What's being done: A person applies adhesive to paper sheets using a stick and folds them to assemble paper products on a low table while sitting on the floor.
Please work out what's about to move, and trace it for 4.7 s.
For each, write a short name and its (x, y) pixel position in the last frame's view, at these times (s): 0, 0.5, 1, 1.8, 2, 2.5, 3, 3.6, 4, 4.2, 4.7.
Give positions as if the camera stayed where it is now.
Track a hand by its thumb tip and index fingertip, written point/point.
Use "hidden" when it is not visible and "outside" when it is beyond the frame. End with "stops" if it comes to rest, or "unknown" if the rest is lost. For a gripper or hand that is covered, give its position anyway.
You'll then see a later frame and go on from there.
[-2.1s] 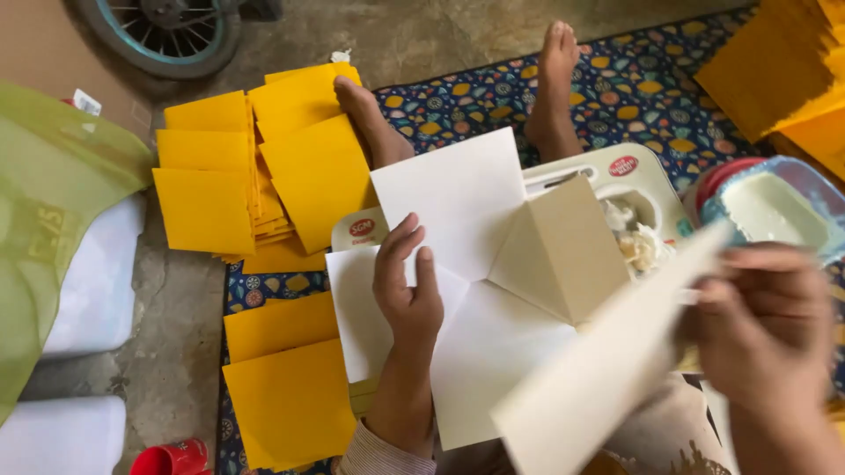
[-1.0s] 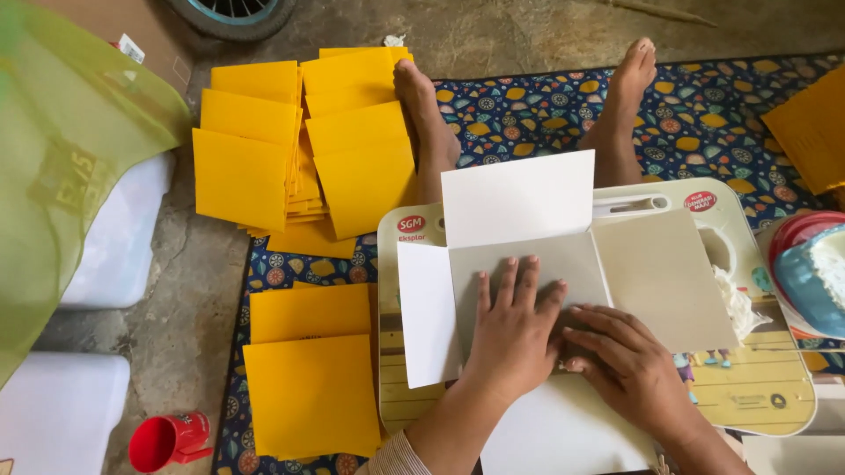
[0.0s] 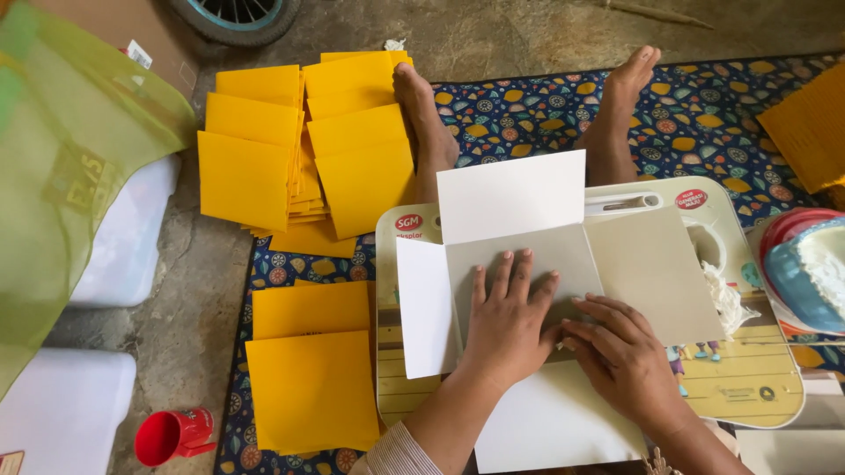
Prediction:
right hand: (570, 345)/(568, 326) (569, 342)/(565, 327) (570, 345)/(567, 329) (566, 346)/(564, 325) (567, 345)/(564, 327) (567, 346)/(565, 329) (647, 307)/(639, 279) (629, 313)/(625, 283) (614, 317)/(603, 295) (614, 317)/(601, 297) (638, 310)/(626, 292)

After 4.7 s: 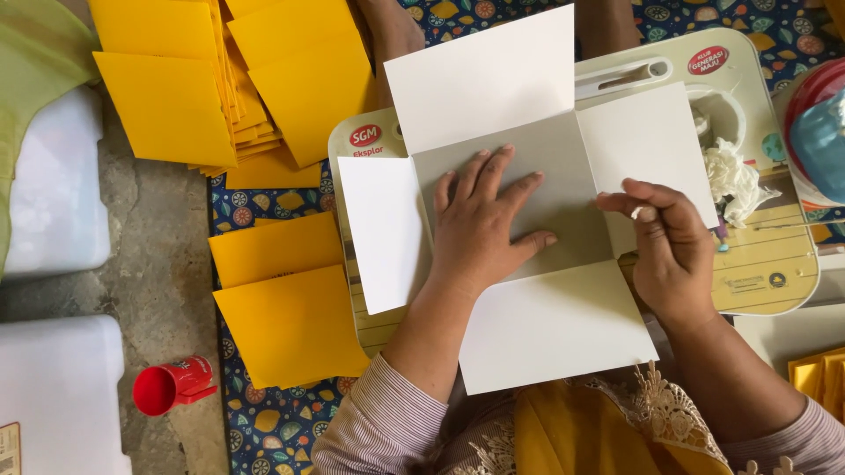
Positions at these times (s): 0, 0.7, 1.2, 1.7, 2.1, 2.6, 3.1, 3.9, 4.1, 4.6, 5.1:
left hand: (551, 236)/(535, 177) (540, 237)/(532, 174) (534, 239)/(528, 177) (532, 237)/(526, 177) (535, 239)/(527, 180) (551, 242)/(533, 183) (550, 242)/(532, 177) (546, 243)/(537, 176) (527, 219)/(516, 177) (529, 231)/(515, 177) (534, 256)/(525, 203)
right hand: (641, 210)/(627, 191) (564, 237)/(557, 211) (549, 255)/(549, 222) (553, 261)/(554, 233) (556, 255)/(555, 228) (622, 229)/(622, 185) (638, 219)/(653, 172) (563, 244)/(566, 203) (561, 242)/(561, 210) stops

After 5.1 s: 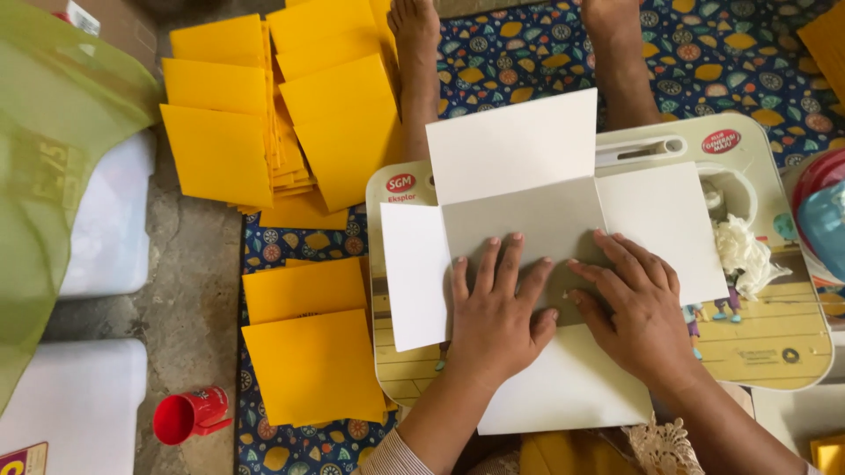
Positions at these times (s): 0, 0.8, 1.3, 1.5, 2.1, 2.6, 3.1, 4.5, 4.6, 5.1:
left hand: (552, 310)/(544, 259) (544, 302)/(548, 267) (549, 307)/(547, 265) (565, 288)/(556, 234) (580, 239)/(576, 209) (597, 257)/(567, 208) (602, 260)/(573, 212) stops
right hand: (577, 299)/(578, 268) (586, 287)/(574, 267) (583, 284)/(573, 265) (582, 285)/(574, 265) (581, 297)/(581, 281) (632, 361)/(636, 345) (809, 292)/(815, 276) outside outside outside

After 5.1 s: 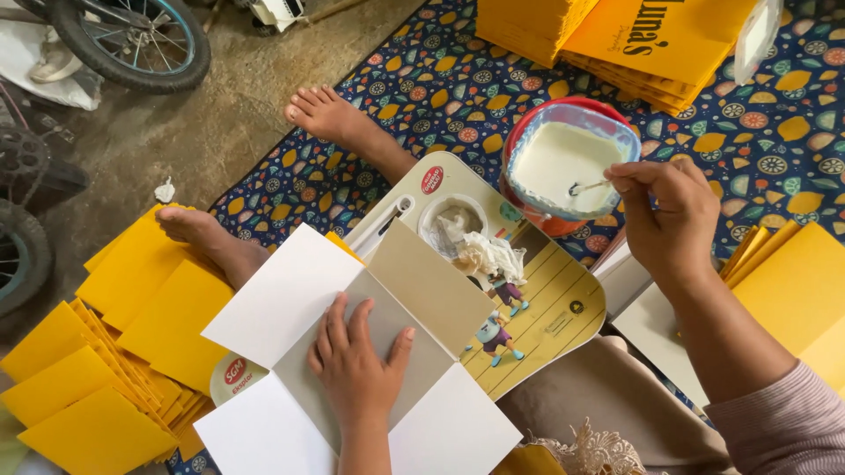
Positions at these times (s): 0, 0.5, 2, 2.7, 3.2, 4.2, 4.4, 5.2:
thin glue applicator stick: (601, 183) (603, 180) (592, 214) (615, 210) (617, 216) (632, 233) (558, 256) (362, 246)
right hand: (619, 176)/(618, 170) (652, 174)/(660, 171) (628, 202)/(630, 211) (669, 206)/(680, 208) (665, 210)/(678, 214) (706, 202)/(703, 195) (618, 215)/(611, 212) (411, 202)/(412, 198)

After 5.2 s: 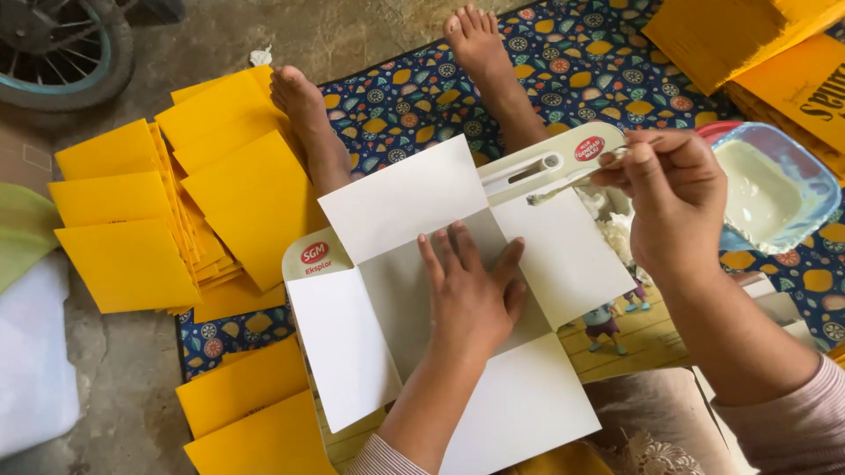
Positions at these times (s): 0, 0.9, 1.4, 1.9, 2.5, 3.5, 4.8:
thin glue applicator stick: (576, 178) (525, 186) (576, 167) (566, 176) (501, 196) (526, 185) (603, 229)
right hand: (637, 153)/(641, 149) (556, 157)/(554, 153) (608, 144)/(603, 139) (596, 155)/(589, 153) (527, 166)/(515, 162) (565, 164)/(560, 155) (631, 221)/(625, 218)

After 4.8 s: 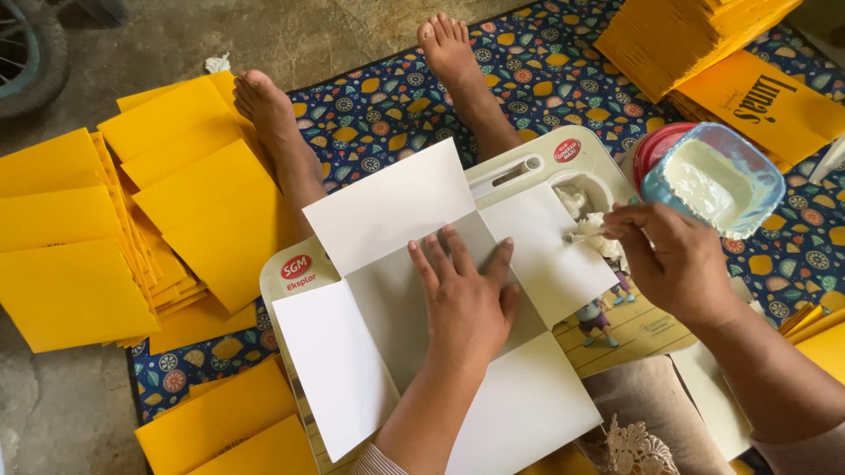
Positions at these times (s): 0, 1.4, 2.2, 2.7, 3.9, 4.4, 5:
thin glue applicator stick: (597, 232) (702, 231) (608, 238) (565, 173) (684, 284) (621, 216) (748, 191)
crumpled white tissue: (601, 237) (601, 237) (601, 237) (601, 237) (601, 237) (629, 184) (611, 190)
right hand: (623, 225)/(618, 222) (742, 224)/(743, 220) (637, 214)/(640, 210) (595, 158)/(592, 157) (736, 242)/(731, 235) (679, 189)/(675, 185) (790, 191)/(801, 192)

